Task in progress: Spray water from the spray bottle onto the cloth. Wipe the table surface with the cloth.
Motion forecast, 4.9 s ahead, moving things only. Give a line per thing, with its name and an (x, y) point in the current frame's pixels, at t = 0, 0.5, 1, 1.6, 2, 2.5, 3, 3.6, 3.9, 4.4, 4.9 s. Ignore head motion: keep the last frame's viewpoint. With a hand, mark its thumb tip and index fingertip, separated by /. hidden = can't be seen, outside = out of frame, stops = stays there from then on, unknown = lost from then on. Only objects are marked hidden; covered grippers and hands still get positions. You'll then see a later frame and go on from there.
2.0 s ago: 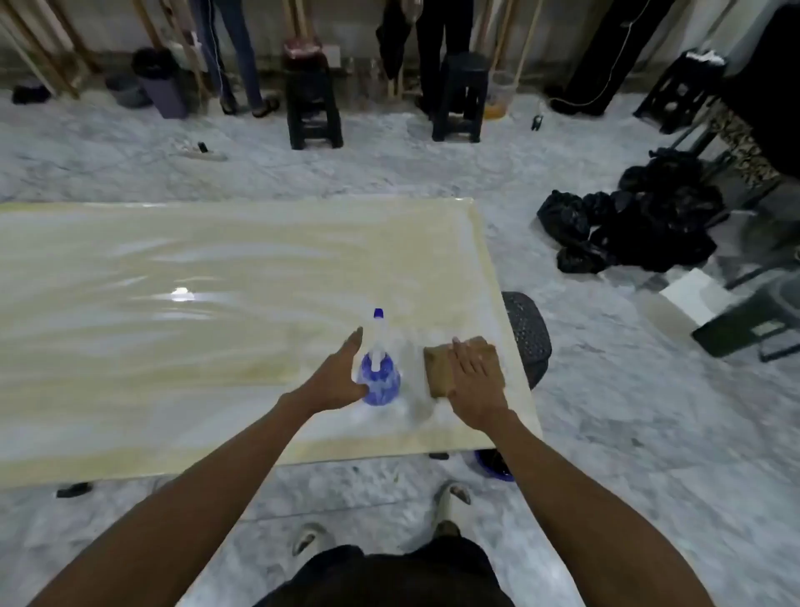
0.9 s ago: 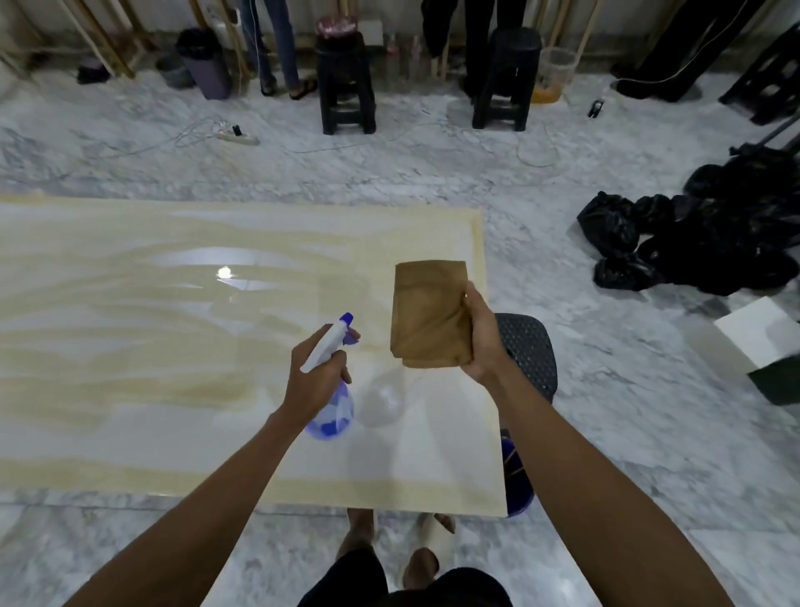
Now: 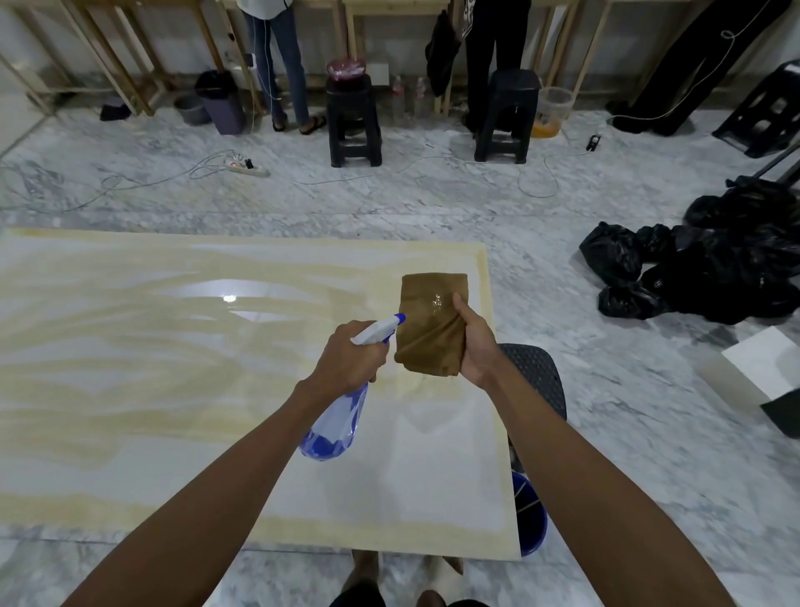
blue and clear spray bottle: (342, 398) (347, 399) (347, 366) (361, 284) (355, 293) (362, 361) (321, 340) (303, 320) (298, 358) (282, 361) (265, 306)
folded brown cloth: (432, 324) (433, 315) (433, 307) (449, 228) (441, 269) (437, 399) (430, 290) (404, 301) (395, 382) (377, 378) (381, 271)
left hand: (381, 346)/(381, 357) (385, 349)/(387, 340) (392, 321)/(386, 336) (389, 241)/(391, 252) (377, 258)/(383, 264) (383, 317)/(391, 324) (345, 283)/(349, 302) (329, 287)/(332, 293) (326, 319)/(333, 328) (313, 311)/(316, 327) (287, 267)/(292, 277)

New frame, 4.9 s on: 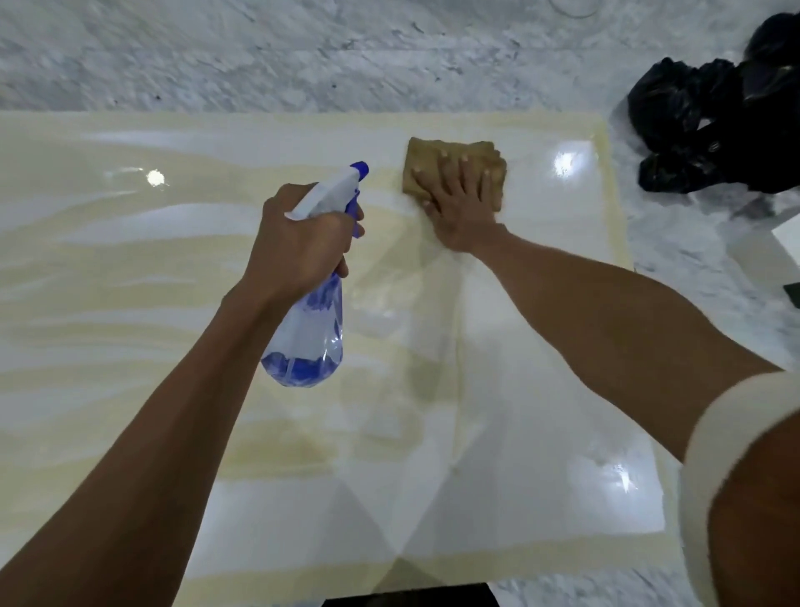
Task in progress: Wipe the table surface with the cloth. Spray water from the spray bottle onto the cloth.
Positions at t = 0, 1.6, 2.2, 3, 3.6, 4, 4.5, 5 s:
blue and clear spray bottle: (312, 288) outside (310, 402) (279, 365) outside (184, 468) (181, 368) outside
folded brown cloth: (454, 174) (388, 420) (419, 289) (411, 229) (380, 529) (426, 223) (372, 201) (334, 436)
left hand: (344, 206)/(355, 224) (282, 519)/(278, 485) (300, 383)/(316, 393) (301, 288)/(313, 287) outside/(277, 575) (220, 359)/(240, 377) (207, 282)/(220, 298) (105, 593)/(134, 571)
right hand: (426, 203)/(423, 173) (442, 413)/(385, 386) (473, 262)/(416, 261) (385, 258)/(379, 228) (364, 557)/(354, 521) (431, 197)/(426, 220) (337, 224)/(337, 195) (301, 477)/(292, 435)

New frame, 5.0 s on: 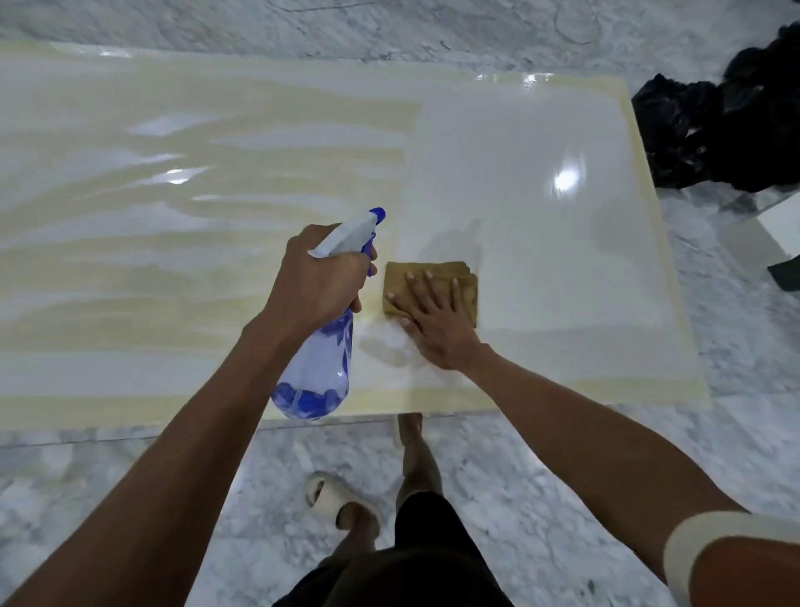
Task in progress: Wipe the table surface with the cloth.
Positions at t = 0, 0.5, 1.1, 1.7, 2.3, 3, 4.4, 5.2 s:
blue and clear spray bottle: (322, 328) (286, 310) (300, 179) (243, 386) (216, 248) (218, 190) (114, 132) (68, 327)
folded brown cloth: (430, 292) (459, 232) (423, 120) (367, 327) (406, 134) (353, 148) (292, 46) (254, 300)
left hand: (359, 265)/(361, 273) (328, 232)/(337, 244) (321, 112)/(329, 128) (274, 303)/(288, 310) (254, 149)/(263, 179) (237, 134)/(250, 136) (132, 55)/(148, 78) (96, 250)/(117, 256)
right hand: (404, 322)/(394, 295) (495, 190)/(462, 205) (396, 129)/(396, 114) (339, 359)/(329, 339) (411, 88)/(398, 117) (329, 172)/(323, 153) (287, 43)/(305, 46) (220, 338)/(222, 319)

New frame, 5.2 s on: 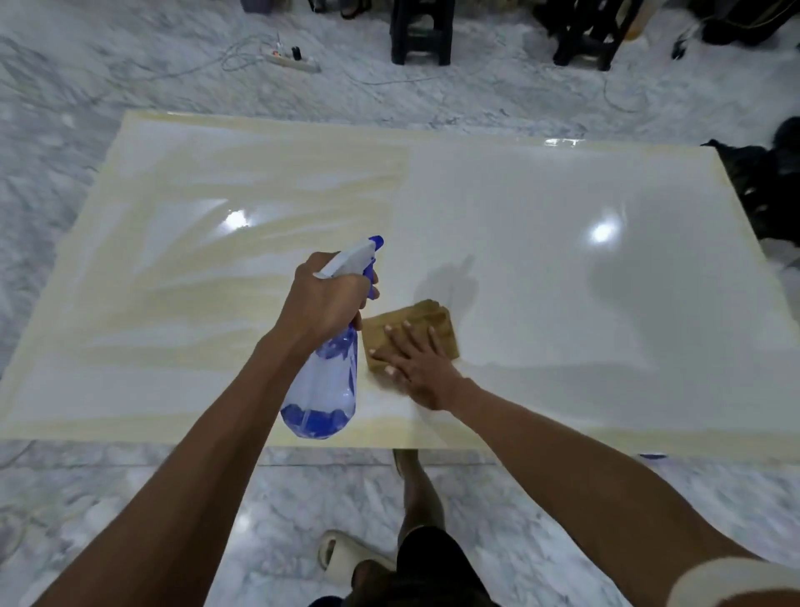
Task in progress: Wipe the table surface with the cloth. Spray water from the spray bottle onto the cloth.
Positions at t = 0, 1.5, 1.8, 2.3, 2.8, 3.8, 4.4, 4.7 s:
blue and clear spray bottle: (326, 350) (217, 365) (265, 216) (274, 169) (246, 258) (176, 241) (183, 236) (138, 364)
folded brown cloth: (410, 335) (333, 225) (376, 169) (396, 149) (369, 241) (352, 163) (333, 200) (308, 319)
left hand: (356, 288)/(364, 293) (258, 244)/(254, 279) (295, 129)/(301, 159) (296, 108)/(301, 131) (266, 206)/(278, 210) (194, 155)/(225, 159) (203, 184)/(219, 186) (171, 293)/(185, 302)
right hand: (387, 368)/(374, 351) (373, 177)/(329, 194) (402, 125)/(378, 146) (371, 158)/(378, 144) (344, 267)/(343, 244) (337, 133)/(344, 153) (309, 218)/(311, 199) (280, 345)/(281, 317)

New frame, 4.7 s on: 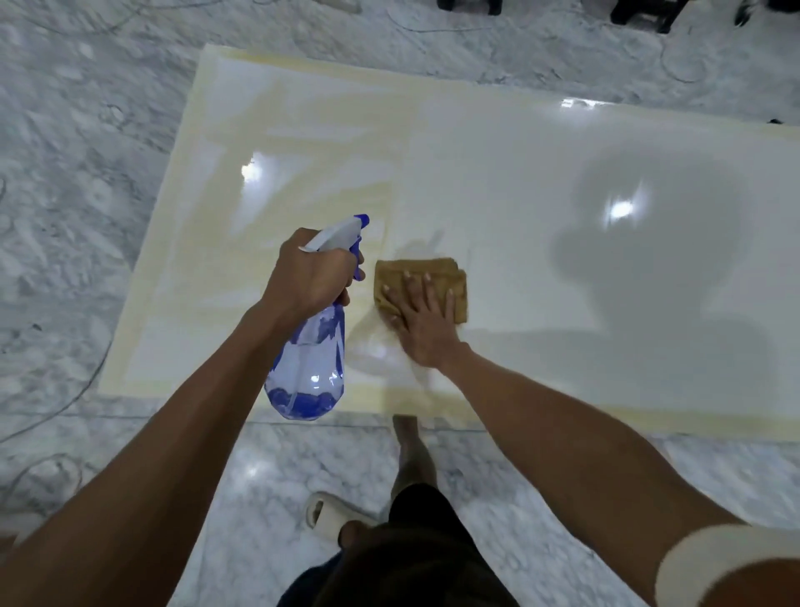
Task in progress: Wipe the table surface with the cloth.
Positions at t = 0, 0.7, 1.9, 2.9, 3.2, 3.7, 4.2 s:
blue and clear spray bottle: (314, 332) (269, 236) (179, 382) (200, 139) (170, 204) (62, 378) (75, 177)
folded brown cloth: (421, 289) (430, 139) (340, 376) (366, 117) (336, 201) (270, 356) (291, 78)
left hand: (344, 260)/(357, 269) (309, 149)/(323, 169) (232, 298)/(248, 308) (227, 80)/(240, 94) (199, 142)/(221, 156) (110, 300)/(142, 307) (115, 87)/(130, 108)
right hand: (394, 315)/(391, 286) (423, 105)/(420, 129) (307, 396)/(311, 372) (336, 130)/(341, 110) (305, 220)/(309, 193) (240, 372)/(247, 351) (287, 74)/(295, 86)

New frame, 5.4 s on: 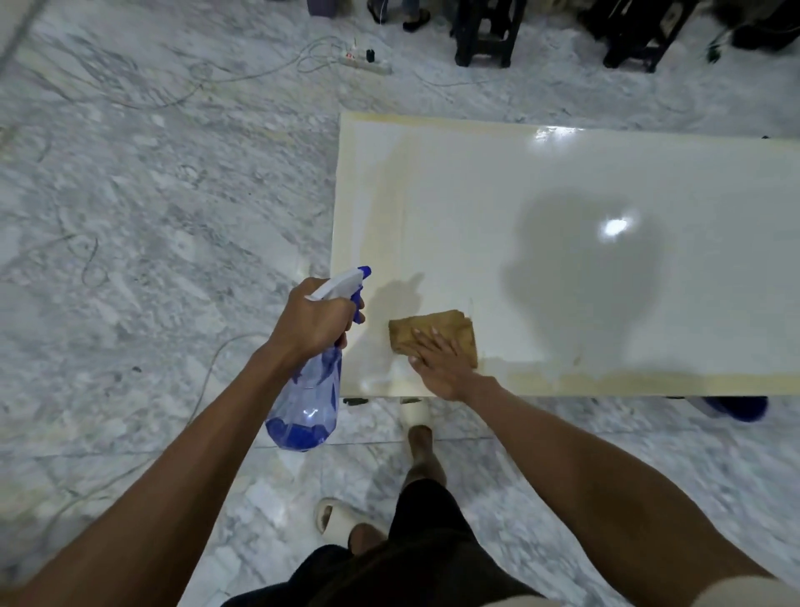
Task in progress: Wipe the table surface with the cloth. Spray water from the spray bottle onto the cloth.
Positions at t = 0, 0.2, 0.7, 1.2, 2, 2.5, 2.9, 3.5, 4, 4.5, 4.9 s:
blue and clear spray bottle: (312, 369) (302, 389) (264, 386) (266, 345) (314, 187) (308, 215) (288, 286) (258, 400) (223, 438) (154, 407) (156, 216)
folded brown cloth: (432, 337) (414, 336) (371, 267) (361, 222) (407, 134) (391, 190) (387, 257) (392, 351) (389, 301) (277, 235) (309, 186)
left hand: (350, 295)/(356, 315) (346, 308)/(353, 327) (308, 297)/(311, 324) (313, 250)/(312, 270) (325, 140)/(333, 147) (325, 168)/(332, 177) (305, 232)/(320, 234) (291, 336)/(309, 333) (274, 340)/(294, 348) (197, 295)/(207, 313) (190, 144)/(206, 160)
right hand: (412, 355)/(405, 339) (420, 306)/(409, 321) (417, 236)/(375, 237) (404, 191)/(362, 197) (382, 138)/(388, 130) (369, 210)/(364, 191) (362, 282)/(356, 256) (370, 367)/(368, 343) (444, 269)/(400, 268) (325, 205)/(283, 208) (340, 152)/(310, 164)

